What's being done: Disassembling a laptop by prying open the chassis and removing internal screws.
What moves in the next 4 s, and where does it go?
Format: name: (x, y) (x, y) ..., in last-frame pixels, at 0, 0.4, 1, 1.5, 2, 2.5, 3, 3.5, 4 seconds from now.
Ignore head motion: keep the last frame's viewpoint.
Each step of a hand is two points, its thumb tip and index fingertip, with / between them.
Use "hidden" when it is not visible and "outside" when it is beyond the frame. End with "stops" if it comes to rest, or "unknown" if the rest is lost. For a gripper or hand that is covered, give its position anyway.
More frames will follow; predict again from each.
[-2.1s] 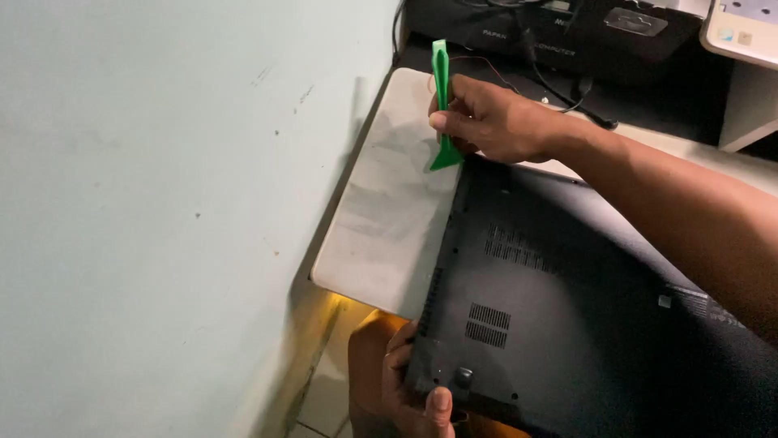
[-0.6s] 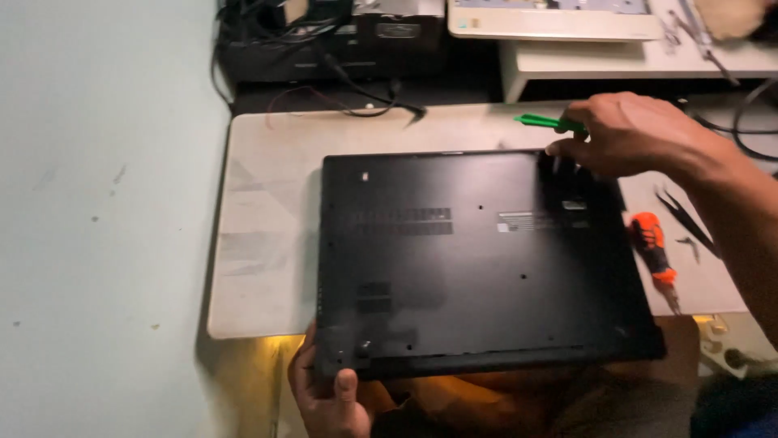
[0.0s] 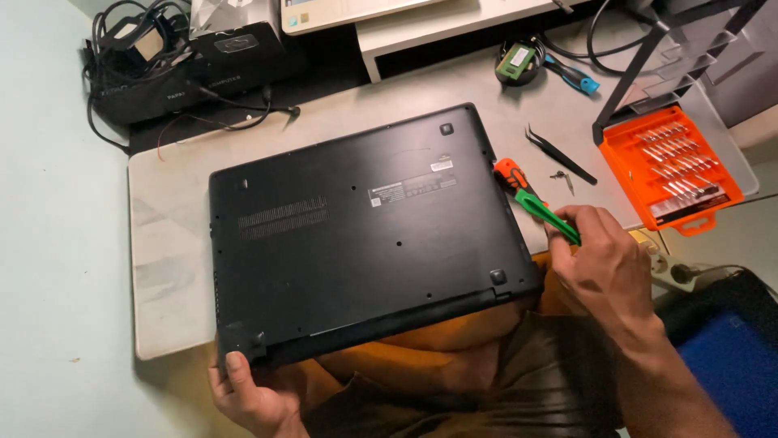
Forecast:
green plastic pry tool: (550, 218) (554, 185) (518, 207) (501, 207) stops
black laptop bottom cover: (365, 231) (358, 233) (365, 228) (364, 225) (385, 223) (367, 224) (366, 218) (369, 221) (318, 141)
black laptop body: (368, 241) (367, 244) (365, 240) (361, 243) (370, 248) (353, 252) (355, 263) (370, 268) (370, 268)
orange and black screwdriver: (513, 179) (533, 148) (523, 176) stops
left hand: (231, 362)/(238, 343) (231, 364)/(234, 347) (228, 359)/(238, 353) (232, 353)/(226, 346) (239, 350)/(226, 336) (223, 363)/(218, 347) (217, 366)/(212, 350) (308, 373)/(220, 344) (296, 240)/(283, 199)
right hand: (558, 233)/(566, 220) (553, 201)/(570, 186) (523, 221)/(529, 206) (492, 256)/(510, 229) (497, 261)/(522, 243) (491, 260)/(506, 241) (492, 253)/(501, 219) (502, 312)/(482, 240) (409, 285)/(451, 142)

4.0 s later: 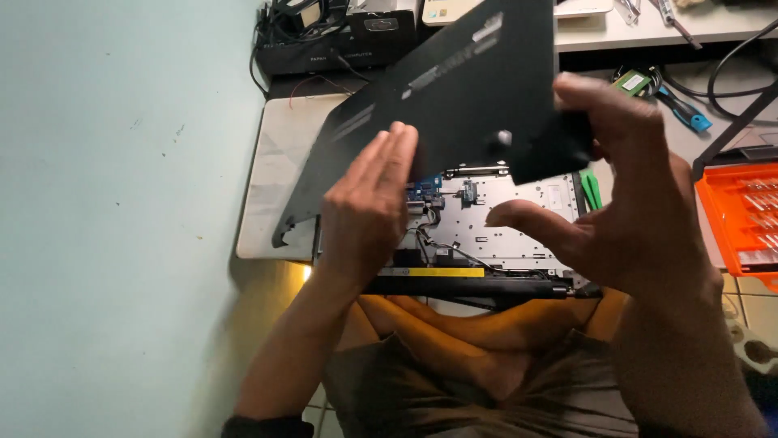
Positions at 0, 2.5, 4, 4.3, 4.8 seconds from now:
black laptop bottom cover: (425, 109) (227, 169) stops
right hand: (491, 219)/(574, 88) (498, 351)/(500, 348) (519, 224)/(527, 180) (512, 220)/(521, 178) (509, 218)/(517, 177)

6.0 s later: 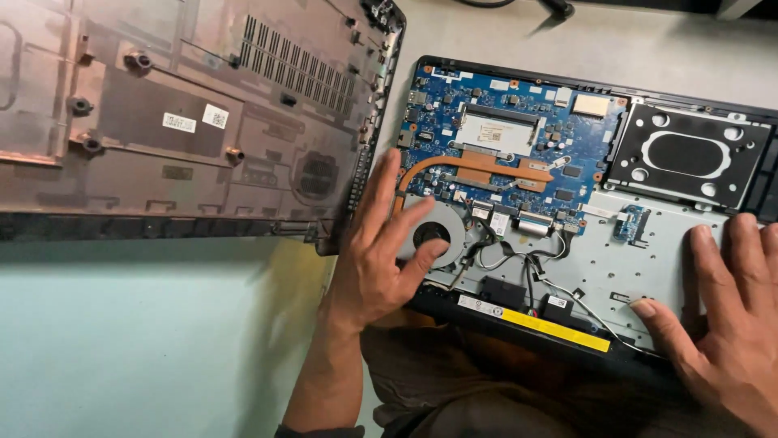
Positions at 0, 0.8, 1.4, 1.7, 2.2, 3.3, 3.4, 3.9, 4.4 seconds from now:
left hand: (445, 243)/(430, 192) (451, 293)/(422, 255) (449, 292)/(417, 264) (460, 298)/(430, 246) (470, 310)/(441, 272) (493, 336)/(472, 276) (491, 336)/(471, 277) (495, 329)/(470, 272) (516, 319)/(476, 220)
right hand: (648, 309)/(703, 241) (635, 308)/(695, 241) (632, 316)/(689, 242) (636, 310)/(689, 242) (677, 306)/(692, 246) (636, 410)/(677, 345) (636, 411)/(678, 345) (666, 365)/(722, 311) (632, 331)/(694, 248)

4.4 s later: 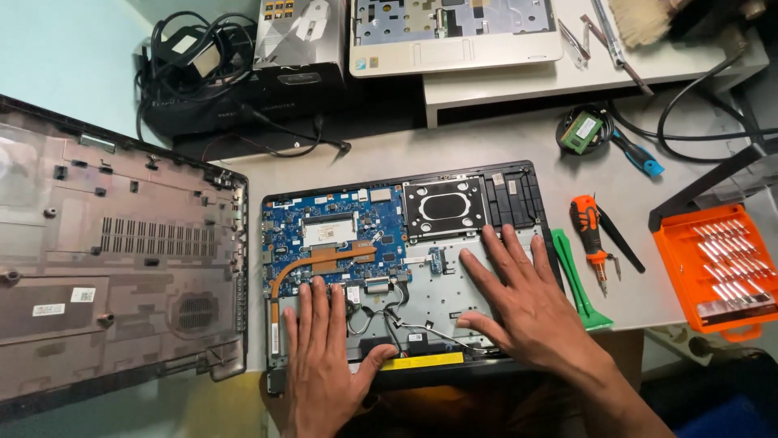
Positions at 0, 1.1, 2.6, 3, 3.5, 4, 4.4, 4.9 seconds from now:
left hand: (391, 351)/(334, 291) (397, 342)/(348, 284) (381, 346)/(371, 300) (382, 347)/(367, 301) (382, 344)/(366, 297) (384, 343)/(368, 296) stops
right hand: (458, 320)/(462, 252) (467, 325)/(460, 265) (465, 328)/(451, 278) (489, 313)/(474, 257) (524, 280)/(520, 256) (506, 271)/(510, 269) (625, 278)/(630, 270) (654, 277)/(660, 265)

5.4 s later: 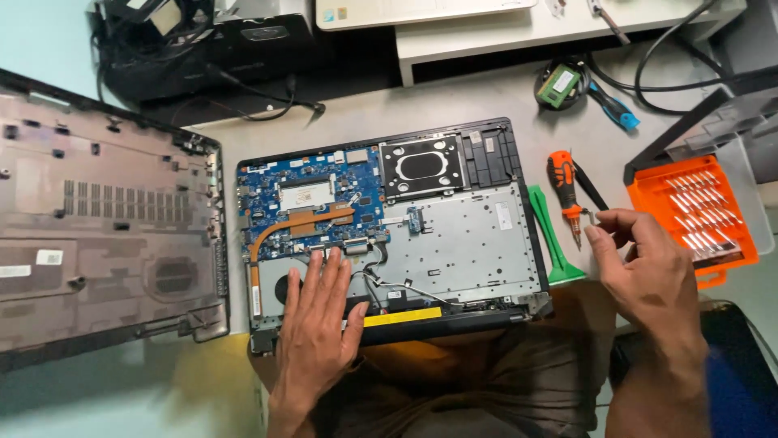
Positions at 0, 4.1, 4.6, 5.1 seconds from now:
right hand: (593, 236)/(602, 222) (455, 282)/(458, 269) (464, 288)/(467, 276) (449, 304)/(442, 252)

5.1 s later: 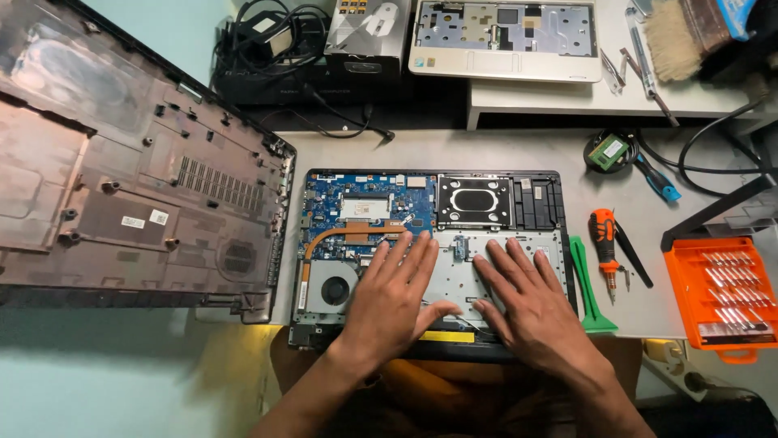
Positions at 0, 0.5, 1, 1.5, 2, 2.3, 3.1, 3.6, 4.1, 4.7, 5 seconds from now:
orange screwdriver bit case: (725, 292) (725, 292) (725, 292) (725, 292) (725, 292) (725, 292) (725, 292) (725, 292) (735, 282) (763, 264) (766, 237)
black tweezers: (633, 257) (633, 257) (633, 257) (633, 257) (633, 257) (633, 257) (633, 257) (645, 241) (659, 240) stops
left hand: (463, 302)/(436, 240) (460, 320)/(438, 254) (464, 323)/(449, 270) (461, 320)/(448, 271) (461, 320)/(447, 271) (461, 321)/(447, 272) (461, 320)/(447, 273) (462, 322)/(450, 273) (460, 319)/(449, 273) (453, 322)/(444, 273) (454, 321)/(445, 274)
right hand: (480, 304)/(480, 255) (480, 310)/(485, 257) (648, 307)/(653, 288) (646, 297)/(653, 302) (641, 270)/(641, 250) (637, 267)/(633, 255) (640, 272)/(637, 256) (669, 279)/(670, 272) (715, 304)/(720, 287) (766, 305)/(775, 317) (766, 281)/outside

